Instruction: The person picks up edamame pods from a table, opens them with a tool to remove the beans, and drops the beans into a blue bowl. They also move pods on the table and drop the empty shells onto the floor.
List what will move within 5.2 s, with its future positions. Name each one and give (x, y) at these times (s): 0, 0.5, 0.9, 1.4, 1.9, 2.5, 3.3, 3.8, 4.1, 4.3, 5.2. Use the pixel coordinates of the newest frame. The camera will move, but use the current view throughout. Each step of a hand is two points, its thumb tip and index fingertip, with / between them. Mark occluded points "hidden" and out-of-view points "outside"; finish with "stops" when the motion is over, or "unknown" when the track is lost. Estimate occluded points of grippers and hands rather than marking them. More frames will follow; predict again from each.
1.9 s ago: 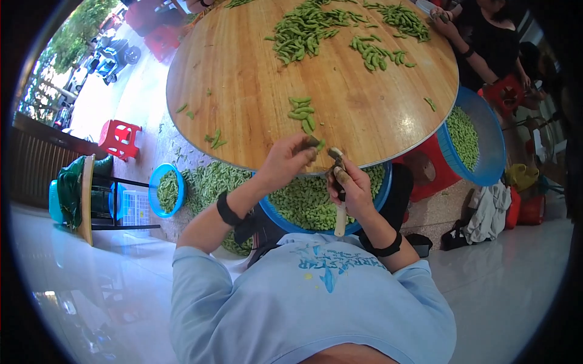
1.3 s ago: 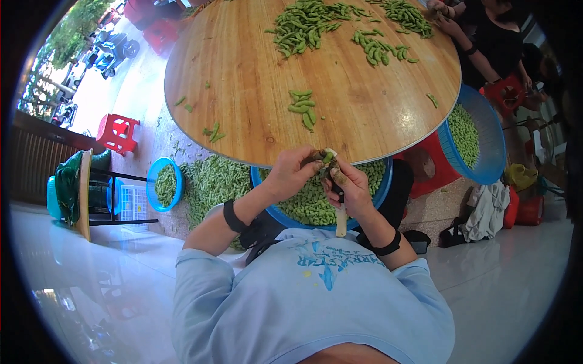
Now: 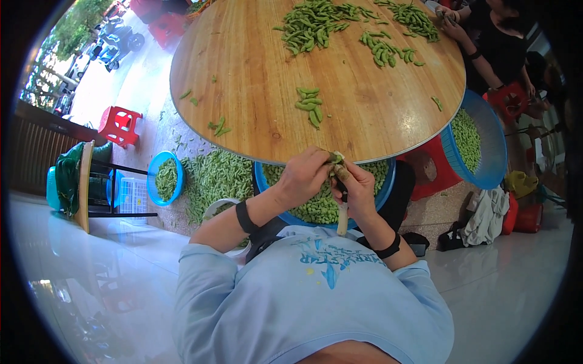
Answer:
small knife with pale handle: (343, 209) (342, 176) (338, 190) (353, 208) (341, 199) (340, 203) (342, 209) (351, 172) (343, 172) (343, 186) (347, 201)
green edamame pod: hidden hidden hidden (299, 107) (326, 141) (330, 150) (334, 154) (335, 161) (329, 169) hidden hidden
green edamame pod: hidden hidden hidden hidden (290, 125) (290, 125) (290, 125) (290, 125) (290, 125) (290, 125) (331, 149)
left hand: (328, 165)/(330, 157) (324, 174)/(325, 167) (260, 175)/(259, 168) (302, 110)/(298, 100) (312, 146)/(316, 143) (321, 155)/(319, 152) (323, 163)/(324, 151) (328, 165)/(330, 155) (325, 177)/(326, 172) (283, 183)/(279, 181) (319, 154)/(320, 151)
right hand: (339, 169)/(331, 160) (336, 175)/(338, 159) (331, 190)/(330, 179) (341, 181)/(334, 168) (337, 158)/(327, 143) (338, 165)/(327, 147) (342, 163)/(331, 156) (340, 169)/(341, 151) (337, 172)/(338, 157) (337, 186)/(337, 173) (343, 162)/(330, 145)

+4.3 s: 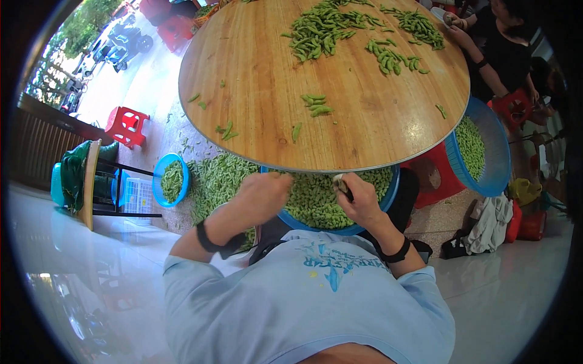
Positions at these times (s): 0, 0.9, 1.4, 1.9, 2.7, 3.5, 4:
small knife with pale handle: (347, 192) (350, 207) (351, 211) (349, 221) (345, 182) (347, 181) (352, 184)
green edamame pod: (296, 132) (336, 156) (339, 163) (340, 165) (339, 180) (326, 181) hidden
left hand: (288, 188)/(284, 186) (324, 160)/(325, 157) (327, 162)/(332, 160) (328, 175)/(331, 162) (328, 184)/(332, 177) (316, 187)/(322, 181) (314, 118)/(313, 114)
right hand: (341, 192)/(341, 179) (347, 168)/(335, 152) (348, 173)/(337, 156) (346, 172)/(336, 165) (338, 186)/(343, 170) (341, 182)/(343, 168) (338, 183)/(346, 182)

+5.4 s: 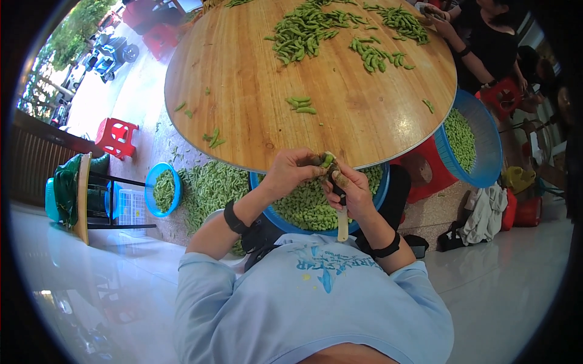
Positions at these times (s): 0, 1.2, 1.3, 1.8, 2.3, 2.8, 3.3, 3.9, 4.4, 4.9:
small knife with pale handle: (343, 215) (343, 218) (342, 211) (346, 178) (340, 179) (339, 192) (348, 187) (350, 209) (341, 210) (341, 213)
green edamame pod: (327, 161) (331, 170) (332, 169) (329, 179) (325, 180) (259, 173) hidden hidden hidden hidden
green edamame pod: (306, 110) (306, 110) (306, 110) (306, 110) (306, 110) (306, 110) (306, 110) (308, 123) (329, 158) (330, 162)
left hand: (321, 170)/(323, 164) (321, 171)/(323, 168) (320, 174)/(324, 170) (319, 186)/(320, 172) (320, 191)/(320, 177) (249, 174)/(254, 169) (269, 150)/(270, 141) (306, 129)/(302, 120) (323, 166)/(324, 164) (322, 165)/(323, 162)
right hand: (337, 174)/(323, 159) (341, 177)/(328, 165) (335, 177)/(329, 163) (339, 181)/(337, 167) (333, 182)/(332, 166) (332, 194)/(330, 183) (336, 188)/(337, 177) (345, 175)/(336, 160) (337, 171)/(326, 157) (337, 173)/(325, 160)

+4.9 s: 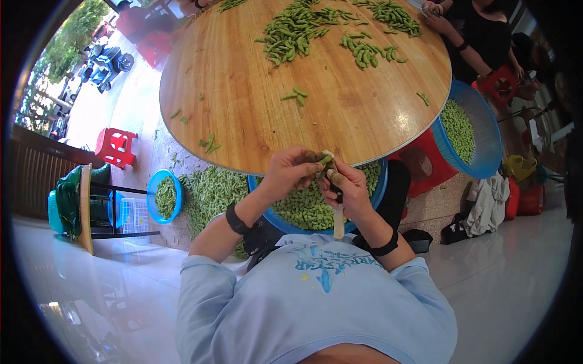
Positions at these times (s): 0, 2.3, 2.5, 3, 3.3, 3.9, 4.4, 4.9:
small knife with pale handle: (339, 212) (355, 203) (355, 203) (351, 209) (336, 207) (337, 212) (339, 212) (342, 214)
green edamame pod: (289, 96) (289, 96) (289, 96) (280, 100) (319, 148) (322, 158) (323, 160) (327, 161)
left hand: (317, 165)/(318, 161) (256, 162)/(257, 155) (244, 130)/(245, 124) (277, 106)/(275, 102) (310, 155)/(310, 147) (314, 165)/(312, 157) (316, 168)/(313, 155) (321, 165)/(314, 152)
right hand: (333, 171)/(320, 159) (346, 169)/(340, 162) (352, 163)/(342, 155) (348, 169)/(339, 157) (335, 163)/(323, 148) (333, 169)/(319, 154) (335, 173)/(323, 157) (338, 171)/(326, 163)

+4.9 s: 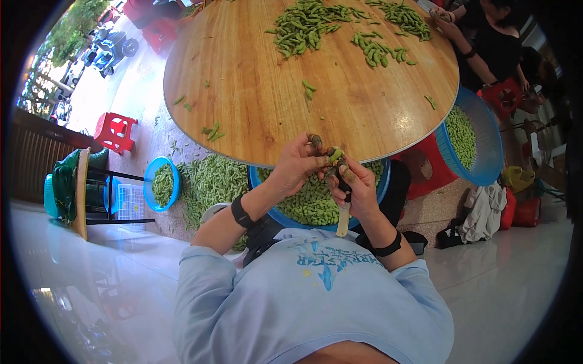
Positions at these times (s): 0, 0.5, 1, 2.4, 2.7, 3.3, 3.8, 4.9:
small knife with pale handle: (345, 210) (341, 205) (342, 205) (357, 174) (352, 170) (348, 196) (340, 201) (343, 198)
green edamame pod: (309, 94) (309, 94) (309, 94) (309, 94) (309, 94) (319, 122) (331, 147) (330, 163)
left hand: (327, 159)/(320, 146) (325, 159)/(316, 145) (325, 160)/(317, 145) (266, 116)/(269, 109) (290, 91)/(286, 89) (320, 127)/(315, 122) (321, 154)/(320, 145) (321, 164)/(323, 149)
right hand: (344, 167)/(331, 158) (340, 168)/(330, 151) (338, 168)/(328, 152) (352, 177)/(349, 163) (345, 174)/(343, 159) (348, 159)/(340, 143) (337, 161)/(327, 146) (337, 163)/(331, 160)

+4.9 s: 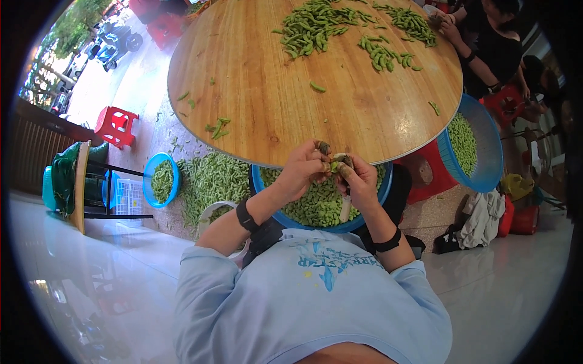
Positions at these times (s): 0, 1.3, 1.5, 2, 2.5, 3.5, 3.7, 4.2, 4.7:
small knife with pale handle: (346, 201) (345, 205) (345, 211) (357, 183) (387, 207) (356, 211) (352, 205) (340, 210) (345, 216)
green edamame pod: (317, 87) (317, 87) (317, 87) (317, 87) (317, 87) (318, 88) (321, 107) (330, 156) (328, 168)
left hand: (326, 166)/(328, 151) (329, 173)/(334, 164) (329, 184)/(332, 173) (288, 160)/(292, 152) (337, 163)/(318, 112) (311, 91)/(315, 84) (317, 115)/(316, 107) (322, 165)/(324, 161) (317, 168)/(323, 166)
right hand: (341, 166)/(335, 162) (337, 175)/(337, 167) (336, 181)/(336, 176) (345, 186)/(345, 173) (393, 181)/(392, 173) (355, 178)/(348, 163) (355, 167)/(348, 153) (338, 171)/(326, 156) (339, 176)/(325, 167)

